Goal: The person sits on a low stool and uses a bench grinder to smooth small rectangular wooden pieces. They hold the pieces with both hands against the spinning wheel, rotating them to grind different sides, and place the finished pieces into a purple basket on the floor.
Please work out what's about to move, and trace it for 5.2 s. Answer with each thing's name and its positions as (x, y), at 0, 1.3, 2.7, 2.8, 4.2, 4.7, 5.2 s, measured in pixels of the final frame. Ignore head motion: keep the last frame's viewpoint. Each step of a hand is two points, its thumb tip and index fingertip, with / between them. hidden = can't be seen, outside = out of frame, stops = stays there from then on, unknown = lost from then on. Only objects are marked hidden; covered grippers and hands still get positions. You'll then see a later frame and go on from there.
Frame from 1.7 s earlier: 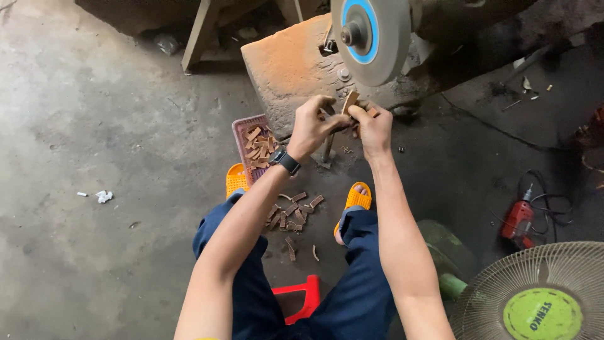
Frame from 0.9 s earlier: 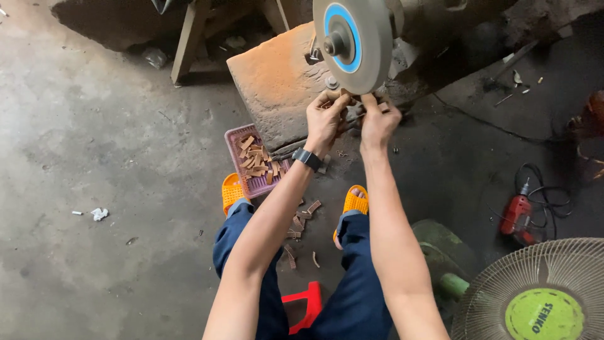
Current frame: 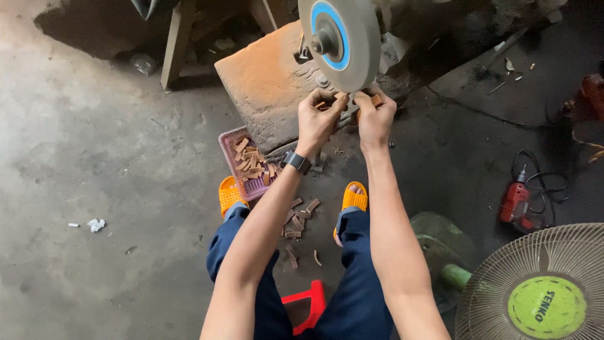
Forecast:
small brown wooden piece: (345, 95) (337, 98) (211, 116) (213, 117) hidden hidden hidden
small brown wooden piece: hidden hidden hidden hidden (372, 111) (356, 107) (346, 101)
handful of curved wooden pieces: (376, 101) (368, 108) (294, 234) (295, 239) (370, 129) hidden hidden
left hand: (343, 97)/(336, 96) (338, 103)/(329, 103) (208, 112)/(192, 110) (214, 117)/(190, 123) (363, 123)/(354, 114) (358, 121)/(355, 116) (349, 112)/(344, 113)
right hand: (356, 94)/(353, 96) (343, 101)/(342, 91) (296, 219)/(293, 219) (299, 225)/(295, 227) (371, 106)/(370, 113) (356, 108)/(361, 107) (341, 100)/(346, 101)

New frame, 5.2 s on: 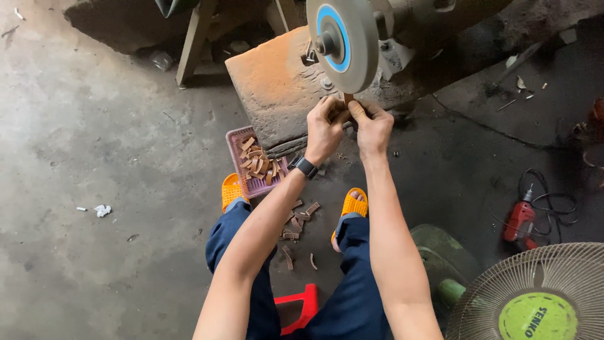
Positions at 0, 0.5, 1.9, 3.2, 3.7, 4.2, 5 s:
small brown wooden piece: (348, 98) (343, 98) (347, 97) (344, 97) (343, 96) (327, 113) (339, 90)
left hand: (351, 109)/(346, 110) (347, 109)/(341, 111) (355, 106)/(348, 109) (349, 106)/(343, 108) (349, 106)/(344, 107) (329, 122)/(324, 119) (335, 91)/(335, 92)
right hand: (344, 96)/(349, 98) (340, 96)/(344, 98) (345, 94)/(350, 94) (345, 95)/(349, 94) (344, 94)/(347, 95) (320, 109)/(325, 106) (347, 89)/(350, 92)

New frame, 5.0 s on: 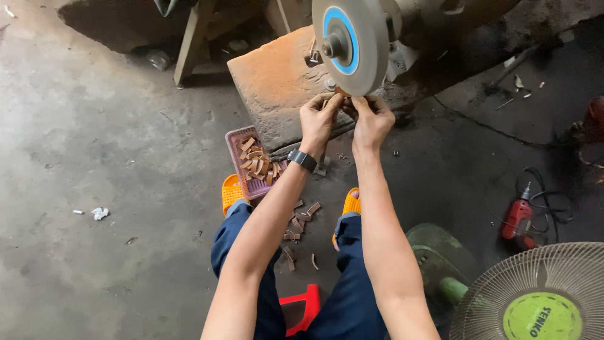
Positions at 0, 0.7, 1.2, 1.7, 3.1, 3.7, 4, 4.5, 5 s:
small brown wooden piece: (344, 93) (325, 94) (349, 99) (339, 99) (334, 111) (352, 95) (329, 92) (343, 103) (339, 103)
left hand: (340, 94)/(340, 95) (316, 99)/(314, 98) (350, 102)/(341, 101) (338, 106)/(329, 104) (335, 117)/(329, 106) (345, 97)/(345, 101) (325, 97)/(324, 101) (342, 110)/(334, 107) (337, 110)/(331, 108)
right hand: (352, 92)/(355, 95) (328, 94)/(330, 94) (354, 100)/(352, 87) (342, 105)/(338, 96) (335, 118)/(334, 112) (362, 89)/(361, 90) (337, 91)/(337, 93) (354, 97)/(351, 99) (347, 105)/(342, 96)

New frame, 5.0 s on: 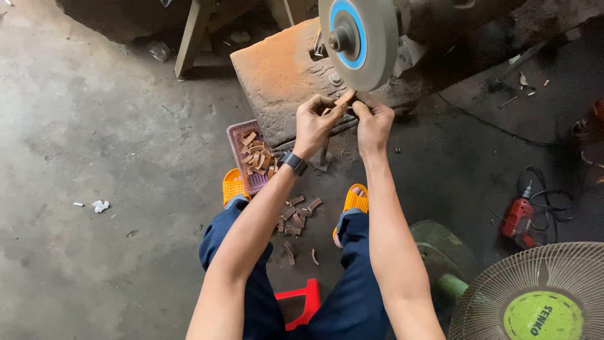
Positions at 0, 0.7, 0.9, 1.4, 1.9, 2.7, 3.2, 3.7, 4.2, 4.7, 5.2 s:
small brown wooden piece: (345, 97) (339, 96) (348, 98) (341, 98) (345, 97) (356, 107) (351, 94) (341, 93) hidden hidden hidden
small brown wooden piece: hidden hidden hidden hidden hidden hidden hidden hidden hidden (354, 109) (364, 99)
handful of curved wooden pieces: hidden hidden hidden hidden hidden hidden hidden hidden (350, 136) (382, 119) (387, 108)
left hand: (342, 104)/(337, 103) (337, 105)/(329, 104) (349, 103)/(341, 101) (338, 108)/(331, 105) (344, 104)/(336, 104) (353, 132)/(338, 107) (347, 98)/(343, 95) (336, 98)/(332, 95) (325, 111)/(342, 134) (356, 114)/(350, 112) (367, 109)/(363, 105)
right hand: (353, 100)/(348, 91) (342, 103)/(339, 91) (353, 100)/(352, 87) (346, 111)/(342, 96) (349, 106)/(347, 91) (353, 105)/(358, 106) (360, 95)/(363, 94) (346, 98)/(346, 94) (327, 145)/(331, 140) (356, 110)/(358, 111) (368, 93)/(367, 97)

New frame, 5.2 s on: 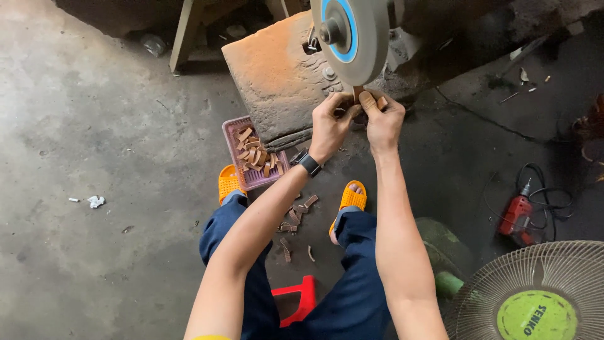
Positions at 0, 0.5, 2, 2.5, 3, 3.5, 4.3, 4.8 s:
small brown wooden piece: (358, 93) (346, 91) (350, 90) (346, 90) (347, 89) (350, 90) (349, 89) (340, 88)
handful of curved wooden pieces: (381, 103) (371, 101) (374, 100) (369, 101) (372, 101) (374, 100) (373, 100) (364, 101)
left hand: (360, 104)/(356, 99) (352, 101)/(346, 102) (352, 100)/(346, 101) (349, 100)/(344, 101) (352, 98)/(347, 101) (354, 99)/(349, 100) (353, 100)/(349, 100) (344, 101)/(339, 101)
right hand: (361, 88)/(360, 91) (347, 85)/(349, 89) (349, 84)/(351, 92) (342, 81)/(343, 94) (345, 82)/(347, 91) (347, 84)/(351, 90) (345, 82)/(347, 95) (335, 82)/(344, 107)

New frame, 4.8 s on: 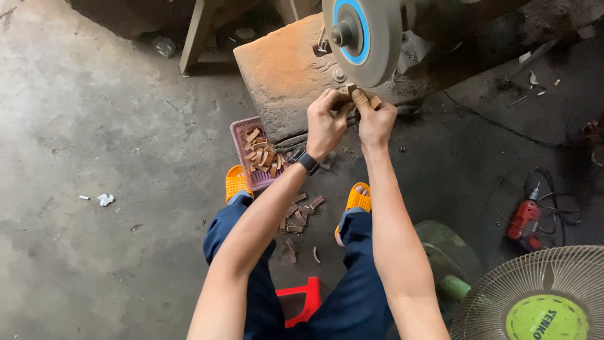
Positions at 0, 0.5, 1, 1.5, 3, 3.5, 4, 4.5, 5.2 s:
small brown wooden piece: (351, 90) (350, 99) (351, 84) (348, 87) (350, 91) (347, 94) (344, 103) (361, 91) (337, 91)
handful of curved wooden pieces: (375, 102) (379, 109) (385, 96) (380, 97) (378, 97) (378, 100) (367, 110) (395, 106) (365, 101)
left hand: (354, 102)/(349, 102) (344, 104)/(333, 80) (348, 86)/(347, 86) (346, 91)/(343, 91) (351, 92)/(345, 92) (349, 96)/(342, 96) (337, 105)/(331, 92) (355, 94)/(354, 96) (329, 95)/(325, 88)
right hand: (346, 83)/(355, 108) (352, 102)/(359, 111) (363, 88)/(367, 95) (359, 86)/(365, 98) (353, 91)/(349, 86) (353, 97)/(352, 91) (347, 107)/(352, 112) (369, 97)/(374, 107) (341, 93)/(346, 101)

